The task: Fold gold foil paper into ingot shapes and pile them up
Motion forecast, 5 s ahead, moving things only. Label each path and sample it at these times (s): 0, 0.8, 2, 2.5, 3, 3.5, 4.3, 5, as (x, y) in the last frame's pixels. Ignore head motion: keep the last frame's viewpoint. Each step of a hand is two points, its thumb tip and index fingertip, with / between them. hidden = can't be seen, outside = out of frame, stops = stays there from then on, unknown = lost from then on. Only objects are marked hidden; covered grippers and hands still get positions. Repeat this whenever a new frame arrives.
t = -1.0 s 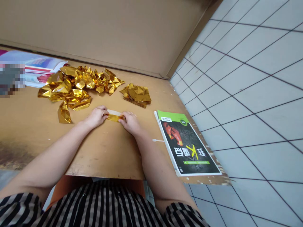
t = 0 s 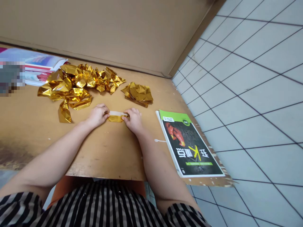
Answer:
left hand: (107, 115)/(109, 114) (107, 114)/(109, 111) (115, 123)/(116, 120) (115, 123)/(115, 119) (115, 123)/(114, 119) (113, 122)/(111, 121) (107, 114)/(106, 116) (104, 115)/(105, 115)
right hand: (122, 117)/(121, 114) (122, 117)/(122, 112) (120, 119)/(114, 116) (120, 120)/(113, 115) (121, 119)/(115, 116) (123, 119)/(119, 119) (123, 114)/(123, 119) (125, 117)/(124, 118)

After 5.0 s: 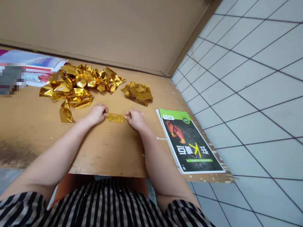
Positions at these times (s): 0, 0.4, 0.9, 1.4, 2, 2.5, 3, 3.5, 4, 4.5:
gold foil paper sheet: (116, 118) (116, 119) (116, 120) (117, 115) (117, 111) (117, 113) stops
left hand: (105, 114)/(106, 115) (106, 115)/(106, 116) (105, 116)/(106, 118) (106, 111)/(108, 112) (107, 108)/(108, 113) (105, 114)/(109, 118) (113, 121)/(113, 118) (114, 121)/(115, 118) (114, 122)/(113, 120) (112, 120)/(111, 120)
right hand: (126, 117)/(124, 117) (126, 118)/(125, 118) (126, 118)/(123, 120) (127, 113)/(123, 114) (126, 111)/(124, 114) (127, 117)/(123, 120) (127, 119)/(124, 121) (120, 120)/(115, 116) (119, 120)/(116, 118) (126, 119)/(121, 119)

